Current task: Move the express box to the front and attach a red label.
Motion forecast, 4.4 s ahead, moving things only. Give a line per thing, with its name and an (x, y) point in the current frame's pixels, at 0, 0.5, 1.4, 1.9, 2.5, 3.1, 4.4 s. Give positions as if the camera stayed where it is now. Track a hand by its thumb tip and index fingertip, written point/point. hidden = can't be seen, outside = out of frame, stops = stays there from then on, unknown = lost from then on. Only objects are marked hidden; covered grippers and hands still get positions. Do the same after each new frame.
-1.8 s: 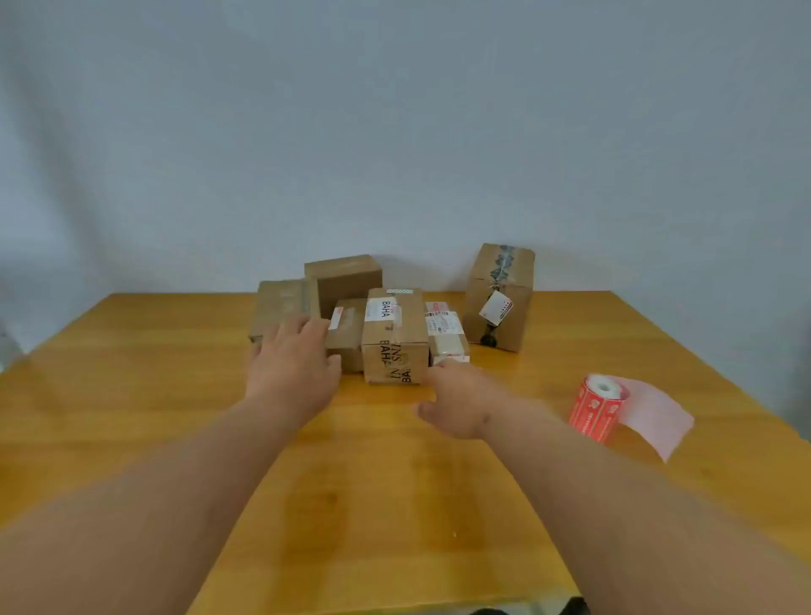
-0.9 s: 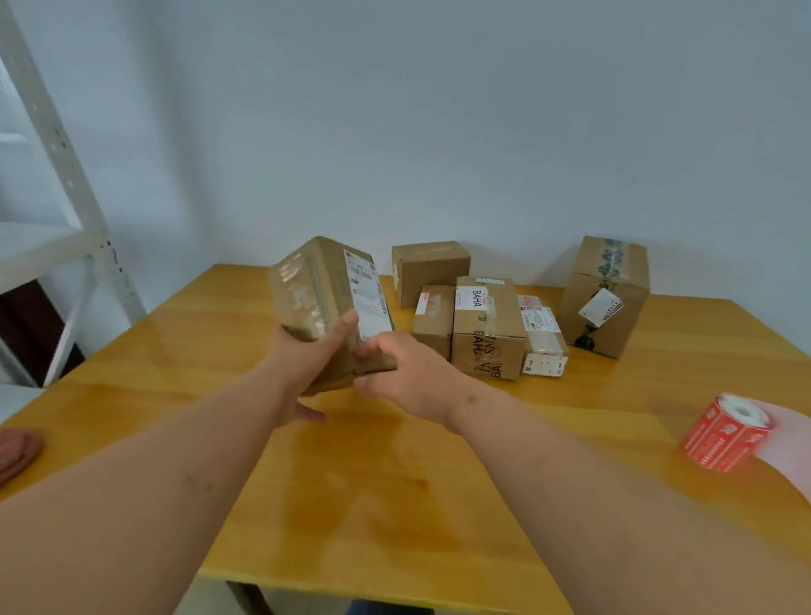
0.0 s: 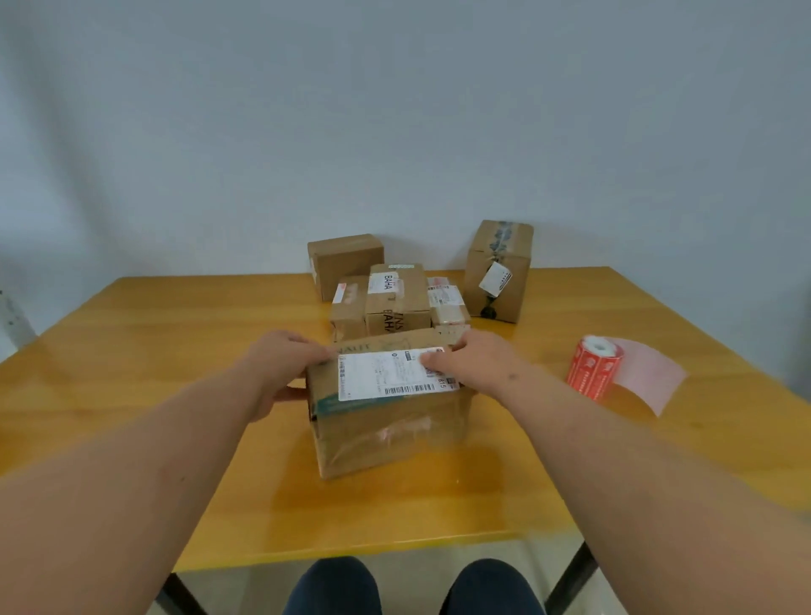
HYNAUT cardboard box: (387, 399) (398, 368) (401, 349) stops
roll of red labels: (594, 366) (594, 366) (594, 366) (591, 365) (584, 367) (581, 366) (576, 365)
left hand: (338, 355)/(331, 356) (361, 332)/(355, 313) (591, 351)/(590, 318) (590, 369)/(593, 332) (561, 330)/(569, 328) (571, 367)/(575, 374) (570, 358)/(563, 370)
right hand: (420, 352)/(446, 359) (424, 343)/(436, 313) (655, 365)/(648, 353) (595, 374)/(591, 345) (597, 378)/(605, 338) (584, 370)/(583, 365) (577, 360)/(580, 367)

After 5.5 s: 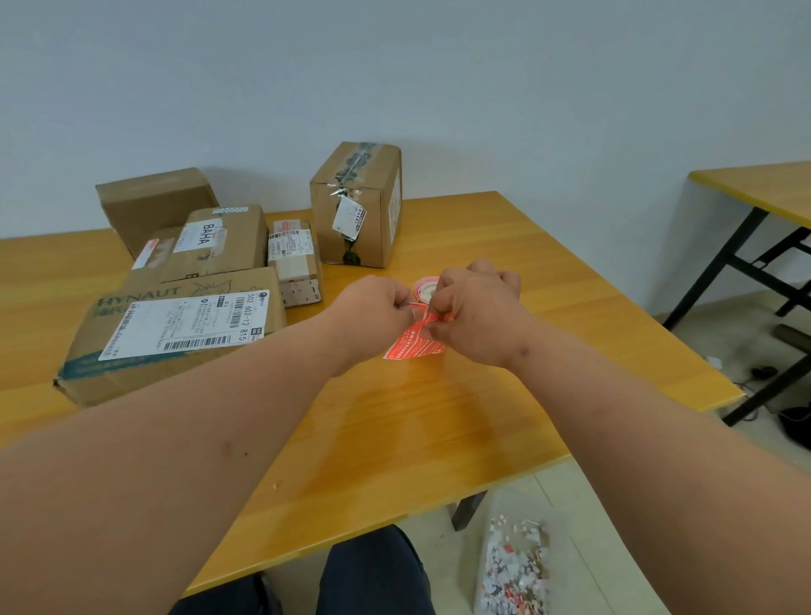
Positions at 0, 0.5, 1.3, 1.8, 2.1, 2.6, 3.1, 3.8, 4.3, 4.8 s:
roll of red labels: (424, 314) (429, 317) (429, 315) (429, 315) (431, 321) (429, 324) (429, 327) (429, 327) (429, 319) (391, 313)
red label sticker: hidden (410, 324) (407, 317) (411, 313) (411, 308) (410, 304) (408, 302) (411, 298) (396, 284) (370, 294)
left hand: (420, 308)/(404, 324) (417, 316)/(418, 324) (418, 313)/(415, 319) (424, 314)/(421, 322) (420, 305)/(417, 312) (424, 317)/(421, 317) (415, 299)/(412, 306) (415, 312)/(408, 311) (399, 293)/(398, 295) (377, 307)/(371, 305)
right hand: (420, 324)/(430, 328) (422, 334)/(446, 335) (416, 325)/(433, 325) (413, 328)/(431, 325) (404, 329)/(424, 317) (402, 331)/(412, 311) (410, 325)/(415, 326) (408, 333)/(419, 332) (410, 341)/(425, 334) (381, 260)/(386, 272)

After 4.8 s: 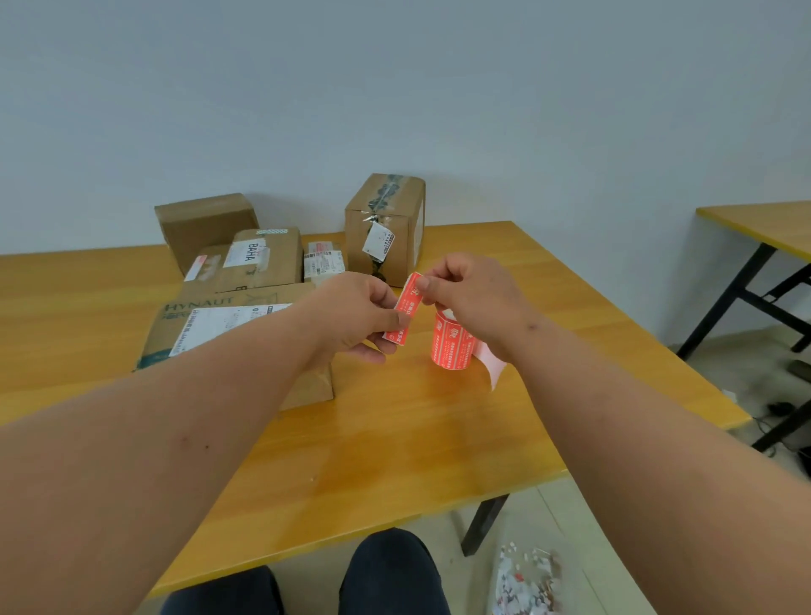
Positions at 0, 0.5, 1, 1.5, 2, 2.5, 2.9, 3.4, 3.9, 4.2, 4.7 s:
red label sticker: (404, 308) (305, 305) (263, 307) (261, 304) (271, 304) (269, 310) (276, 321) (265, 281) (251, 277) (249, 272) (230, 281)
white label backing scrap: hidden hidden hidden hidden hidden hidden hidden (318, 301) (373, 370) stops
left hand: (409, 320)/(403, 318) (328, 288)/(311, 281) (288, 291)/(276, 285) (276, 280)/(282, 285) (275, 287)/(280, 298) (273, 291)/(280, 300) (274, 294)/(274, 313) (235, 274)/(248, 279) (214, 259)/(229, 264) (213, 262)/(227, 257) (208, 286)/(224, 281)
right hand: (416, 278)/(419, 289) (334, 284)/(334, 290) (298, 291)/(289, 294) (284, 280)/(276, 286) (277, 288)/(272, 297) (274, 293)/(270, 306) (284, 297)/(284, 312) (337, 307)/(338, 321) (373, 321)/(372, 332) (292, 282)/(283, 281) (268, 260)/(261, 305)

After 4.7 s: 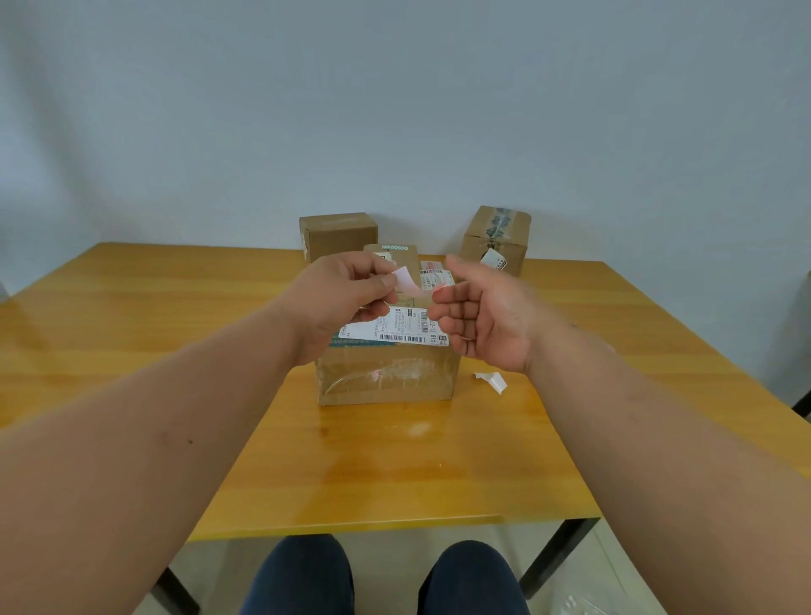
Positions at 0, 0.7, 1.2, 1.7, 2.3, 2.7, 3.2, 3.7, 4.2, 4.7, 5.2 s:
HYNAUT cardboard box: (388, 351) (388, 351) (389, 328) (395, 357) (397, 364) stops
red label sticker: (408, 281) (435, 313) (456, 281) (418, 288) (394, 304) (395, 301) (398, 320) (399, 324) (400, 313) (408, 320) (407, 328)
left hand: (391, 283)/(399, 281) (349, 312)/(367, 267) (349, 287)/(333, 292) (349, 269)/(345, 273) (375, 289)/(368, 305) (377, 297)/(372, 288) (373, 304)/(375, 311) (375, 315)/(378, 321) (387, 315)/(380, 322) (401, 319)/(381, 325) (398, 315)/(378, 319)
right hand: (442, 268)/(429, 304) (448, 307)/(448, 298) (470, 272)/(468, 266) (433, 278)/(439, 277) (416, 294)/(419, 292) (413, 282)/(418, 286) (425, 305)/(421, 310) (421, 308)/(418, 309) (412, 298)/(419, 302) (425, 303)/(425, 306) (429, 307)/(422, 309)

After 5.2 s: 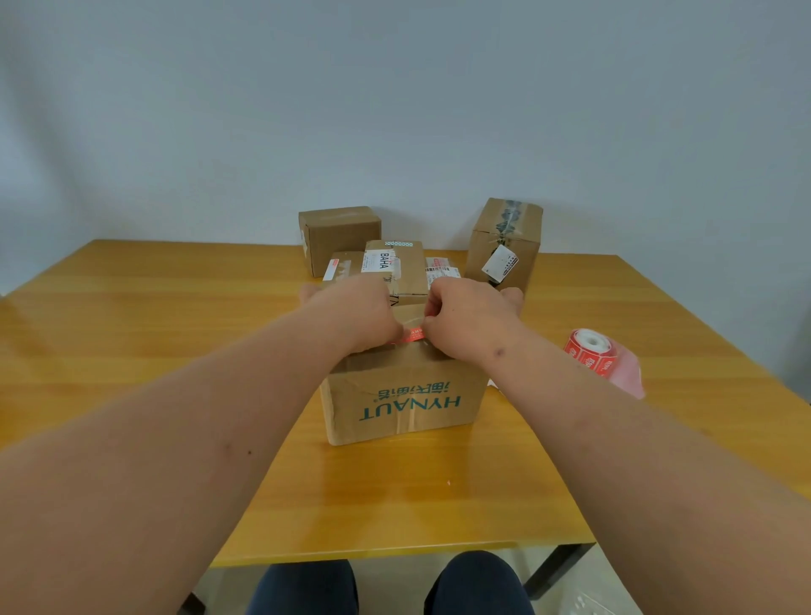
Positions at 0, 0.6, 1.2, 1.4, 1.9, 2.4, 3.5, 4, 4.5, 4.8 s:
HYNAUT cardboard box: (404, 375) (404, 375) (404, 375) (404, 375) (404, 375) (404, 375) (404, 375) (404, 375) (404, 375) (367, 391)
red label sticker: (413, 335) (408, 335) (408, 335) (408, 335) (408, 335) (408, 335) (408, 335) (408, 335) (408, 335) (373, 347)
left hand: (403, 321)/(382, 324) (374, 325)/(380, 327) (379, 337)/(377, 320) (366, 324)/(377, 315) (392, 328)/(374, 309) (377, 332)/(373, 303) (390, 325)/(363, 294) (405, 317)/(366, 295) (399, 346)/(374, 303) (363, 399)/(362, 308)
right hand: (437, 312)/(429, 315) (465, 316)/(453, 309) (443, 330)/(451, 311) (461, 315)/(452, 309) (420, 317)/(451, 310) (440, 325)/(452, 313) (427, 323)/(451, 315) (405, 317)/(451, 303) (406, 344)/(439, 303) (402, 399)/(406, 311)

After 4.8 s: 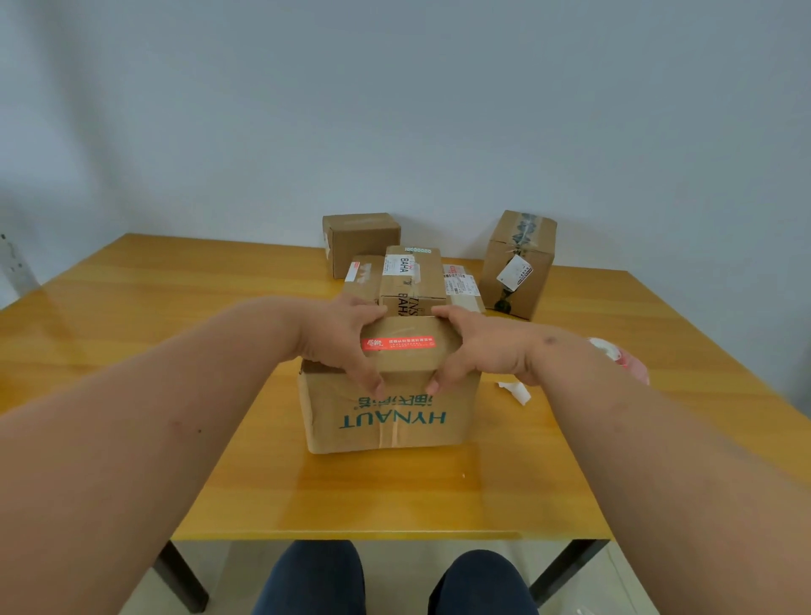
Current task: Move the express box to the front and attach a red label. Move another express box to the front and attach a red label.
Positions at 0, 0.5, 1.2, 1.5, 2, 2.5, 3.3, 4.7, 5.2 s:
HYNAUT cardboard box: (390, 384) (407, 385) (408, 342) (411, 341) (402, 326) stops
roll of red labels: (607, 351) (607, 351) (607, 351) (607, 351) (607, 351) (612, 367) (603, 371) stops
left hand: (389, 390)/(387, 307) (360, 316)/(346, 320) (357, 281)/(345, 321) (373, 256)/(344, 261) (557, 294)/(565, 280) (592, 350)/(602, 345) (587, 359)/(581, 368) (581, 363)/(583, 367) (580, 369)/(587, 358)
right hand: (425, 393)/(427, 312) (451, 334)/(450, 337) (448, 303)/(453, 335) (507, 291)/(500, 308) (685, 350)/(644, 328) (631, 383)/(624, 379) (589, 370)/(592, 372) (587, 365)/(596, 371) (580, 371)/(596, 369)

